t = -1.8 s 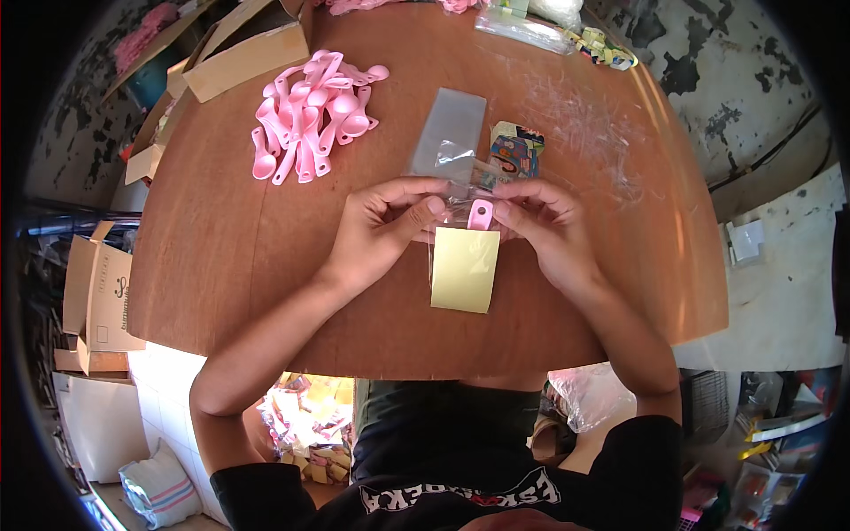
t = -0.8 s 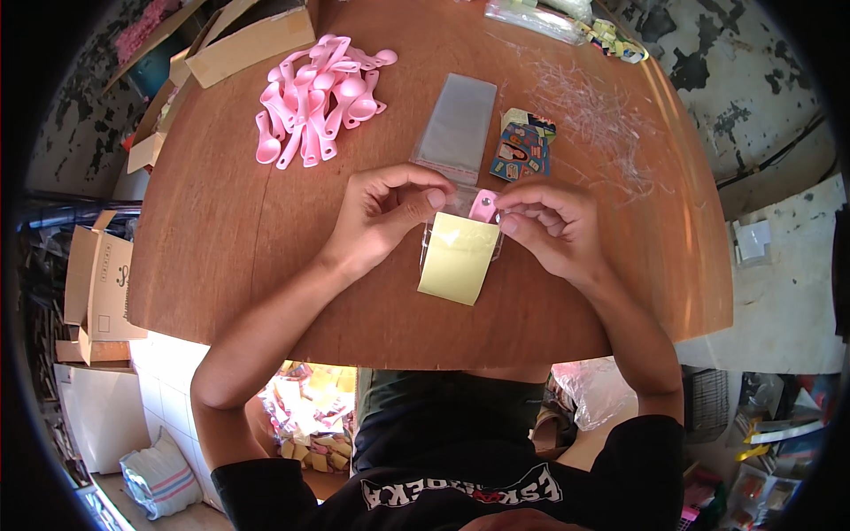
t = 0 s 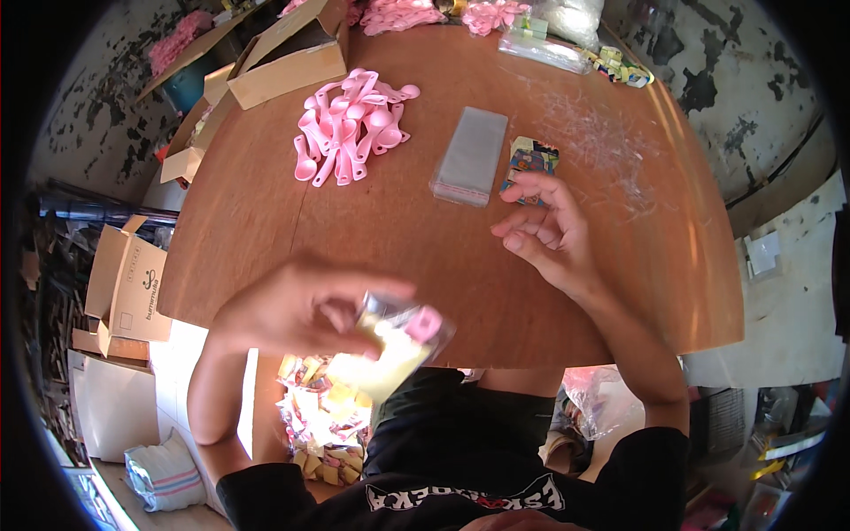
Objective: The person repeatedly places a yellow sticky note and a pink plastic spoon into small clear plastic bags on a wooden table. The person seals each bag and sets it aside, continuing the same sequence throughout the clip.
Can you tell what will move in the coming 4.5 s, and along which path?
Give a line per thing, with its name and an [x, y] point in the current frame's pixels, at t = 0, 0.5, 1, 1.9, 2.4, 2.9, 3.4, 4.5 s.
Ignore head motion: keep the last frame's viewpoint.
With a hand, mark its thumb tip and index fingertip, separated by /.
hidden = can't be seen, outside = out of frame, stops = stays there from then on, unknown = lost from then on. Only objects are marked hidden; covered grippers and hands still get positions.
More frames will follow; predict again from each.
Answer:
clear plastic bag: [471, 154] [471, 154] [466, 146] [458, 189] [456, 174] [456, 172] [462, 225] [473, 188]
yellow-backed printed card: [533, 162] [533, 162] [533, 162] [533, 162] [528, 173] [553, 159] [507, 192] [491, 276]
left hand: [363, 356]/[400, 297] [358, 448]/[359, 413] [425, 192]/[442, 162] [443, 199]/[462, 167] [444, 174]/[450, 163] [441, 169]/[452, 170] [467, 216]/[472, 213] [462, 209]/[455, 174]
right hand: [507, 239]/[518, 182] [468, 211]/[471, 182] [476, 214]/[484, 166] [493, 214]/[478, 201] [529, 200]/[528, 178] [590, 158]/[591, 149] [549, 178]/[548, 165] [522, 229]/[501, 235]

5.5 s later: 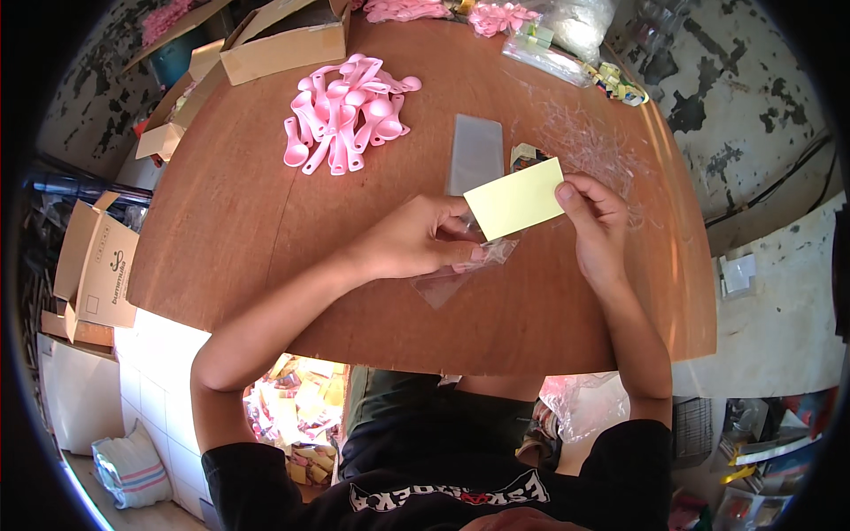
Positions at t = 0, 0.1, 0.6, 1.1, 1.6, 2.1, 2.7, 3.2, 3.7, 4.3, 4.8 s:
clear plastic bag: [458, 268] [451, 270] [466, 259] [460, 239] [465, 238] [470, 235] [441, 249] [437, 245] [436, 249] [437, 253] [435, 263]
yellow-backed printed card: [515, 199] [508, 208] [515, 201] [495, 217] [464, 239] [442, 242] [414, 261] [407, 262] [409, 265] [404, 269] [408, 277]
pink plastic spoon: [371, 122] [371, 122] [371, 122] [371, 122] [371, 122] [371, 122] [371, 122] [371, 122] [428, 111] [531, 197] [511, 185]
left hand: [480, 256]/[490, 227] [477, 244]/[487, 213] [470, 262]/[489, 213] [475, 233]/[482, 192] [493, 219]/[503, 198] [524, 209]/[532, 188] [460, 245]/[470, 208] [456, 249]/[469, 216] [452, 250]/[466, 218] [455, 257]/[469, 216] [461, 258]/[473, 202]
right hand: [561, 189]/[552, 179] [550, 194]/[544, 185] [561, 192]/[555, 181] [537, 204]/[535, 195] [507, 239]/[499, 218] [508, 238]/[496, 219] [507, 225]/[495, 214] [408, 126]/[390, 107] [426, 110]/[438, 100] [565, 185]/[568, 163] [549, 164]/[562, 140]

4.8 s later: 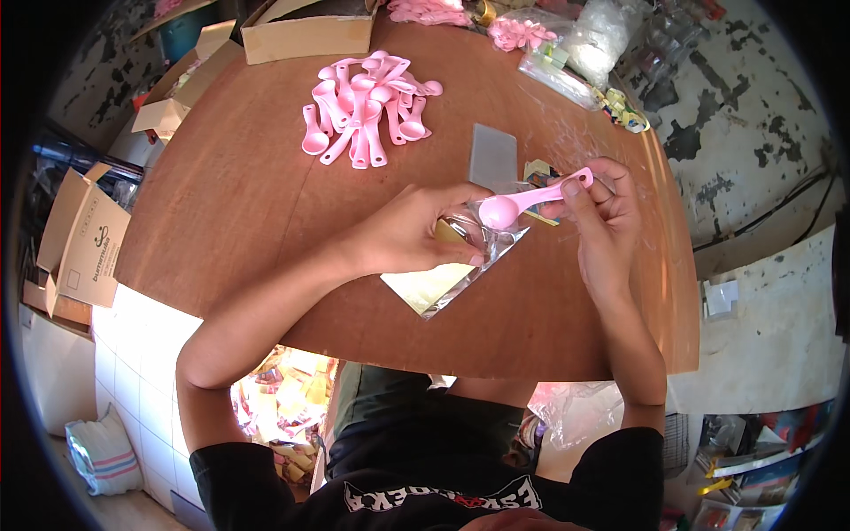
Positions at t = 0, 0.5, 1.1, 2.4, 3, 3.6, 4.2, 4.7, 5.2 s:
clear plastic bag: [454, 265] [487, 174] [530, 174] [540, 157] [477, 201] [479, 200] [474, 201] [483, 217] [576, 258]
yellow-backed printed card: [428, 277] [475, 195] [489, 197] [497, 193] [457, 250] [460, 251] [455, 248] [462, 273] [560, 279]
pink plastic spoon: [534, 198] [513, 123] [572, 133] [532, 146] [473, 200] [476, 203] [466, 204] [475, 224] [565, 261]
left hand: [481, 263]/[495, 210] [502, 161]/[511, 139] [588, 133]/[589, 110] [563, 117]/[556, 89] [481, 177]/[481, 177] [481, 184]/[480, 175] [469, 183]/[471, 170] [484, 200]/[482, 185] [520, 291]/[492, 195]
right hand: [572, 183]/[584, 161] [541, 96]/[555, 57] [625, 111]/[636, 95] [624, 166]/[621, 155] [625, 170]/[617, 161] [609, 166]/[610, 159] [621, 165]/[622, 163] [572, 187]/[562, 176] [602, 211]/[600, 194]

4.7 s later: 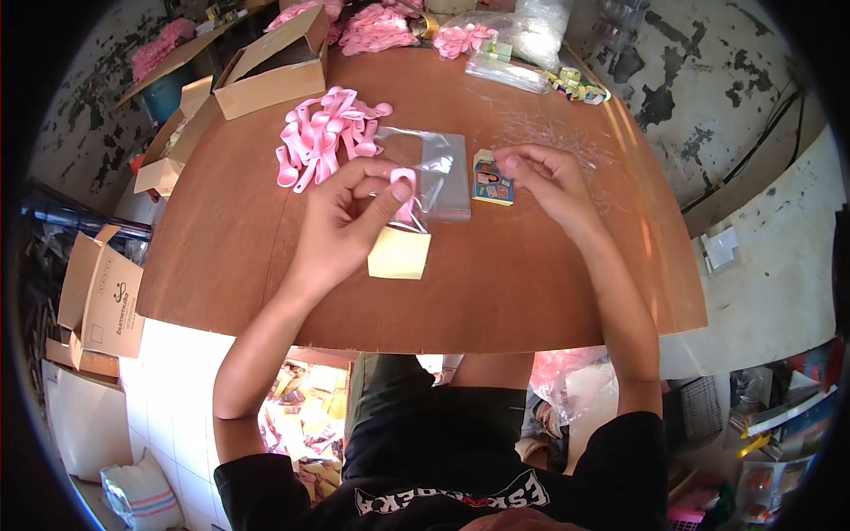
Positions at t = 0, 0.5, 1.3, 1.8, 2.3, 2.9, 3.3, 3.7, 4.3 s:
clear plastic bag: [409, 203] [472, 213] [442, 266] [434, 268] [438, 282] [437, 289] [431, 286] [351, 393] hidden
yellow-backed printed card: [400, 252] [462, 235] [440, 295] [433, 300] [437, 299] [433, 303] [429, 302] [348, 402] hidden
pink plastic spoon: [402, 210] [461, 217] [429, 269] [421, 268] [426, 262] [426, 271] [421, 268] [340, 387] hidden
left hand: [404, 189]/[404, 178] [443, 255]/[405, 183] [439, 272]/[440, 244] [419, 265]/[425, 237] [409, 245]/[423, 230] [396, 260]/[418, 255] [422, 279]/[415, 258] [337, 399]/[335, 378] [325, 417]/[308, 395]
right hand: [505, 163]/[498, 156] [480, 166]/[479, 154] [466, 248]/[465, 239] [456, 251]/[453, 243] [473, 245]/[467, 233] [480, 264]/[465, 263] [461, 287]/[457, 262] [481, 272]/[473, 250] [497, 142]/[502, 146]

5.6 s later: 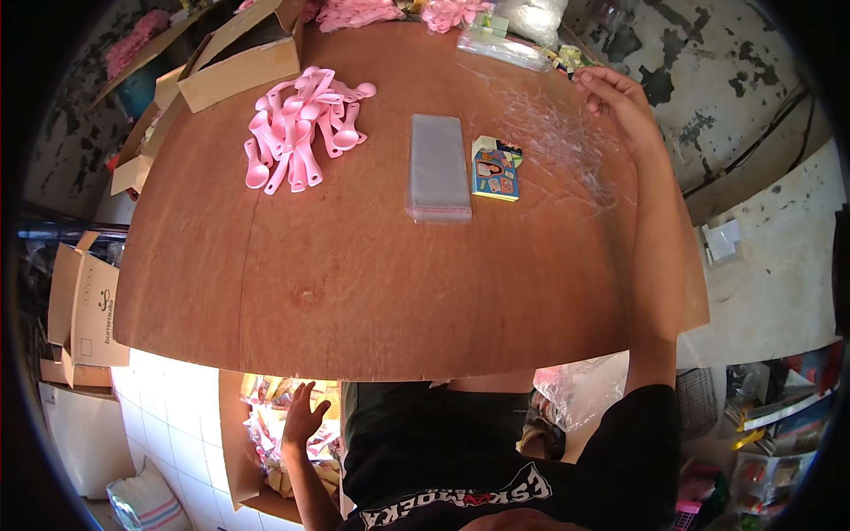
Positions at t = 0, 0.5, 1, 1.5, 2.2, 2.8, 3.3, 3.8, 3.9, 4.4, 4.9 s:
left hand: [328, 405]/[310, 384] [327, 417]/[313, 397] [348, 394]/[338, 372] [358, 396]/[347, 374] [390, 387]/[378, 357] [390, 385]/[379, 356] [401, 419]/[399, 381] [404, 204]/[417, 189] [394, 187]/[403, 173] [404, 203]/[412, 192] [401, 204]/[411, 193]
right hand: [583, 78]/[575, 78] [571, 117]/[582, 125] [478, 128]/[489, 135] [636, 64]/[613, 58] [494, 145]/[490, 133] [590, 88]/[579, 89] [574, 120]/[569, 111] [450, 198]/[452, 196] [446, 198]/[450, 196] [448, 198]/[452, 196] [453, 190]/[461, 192]

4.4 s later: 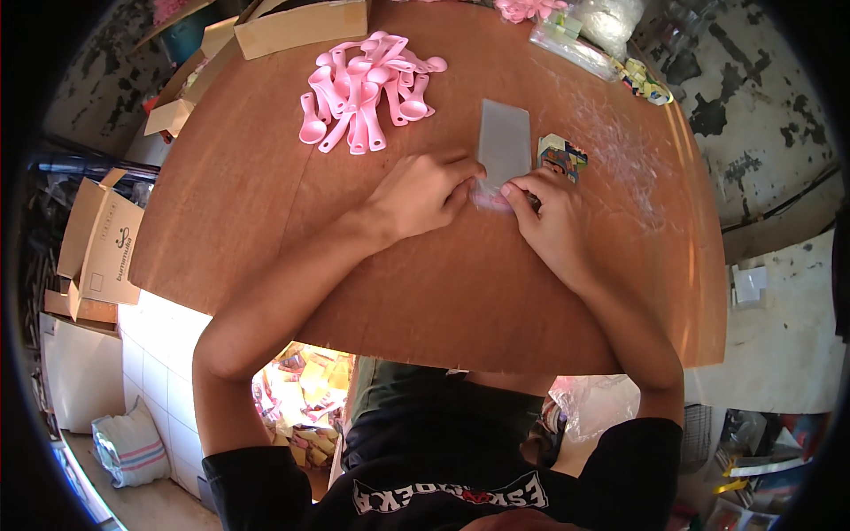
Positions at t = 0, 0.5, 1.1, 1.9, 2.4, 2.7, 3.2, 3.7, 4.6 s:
clear plastic bag: [505, 150] [504, 153] [515, 153] [491, 143] [478, 130] [494, 183] [481, 189] [613, 52] [600, 60]
yellow-backed printed card: [560, 159] [560, 159] [560, 159] [560, 166] [595, 158] [576, 121] [560, 142] [610, 107] [622, 141]
left hand: [466, 186]/[476, 176] [462, 186]/[474, 177] [463, 194]/[491, 178] [463, 147]/[471, 142] [465, 132]/[475, 131] [488, 176]/[493, 172] [482, 164]/[490, 159] [606, 36]/[604, 26] [620, 87]/[617, 20]
right hand: [510, 189]/[514, 188] [517, 183]/[523, 186] [546, 163]/[551, 166] [563, 197]/[563, 184] [632, 166]/[636, 159] [644, 109]/[639, 93] [624, 97]/[613, 94] [671, 67]/[644, 62] [695, 74]/[658, 61]

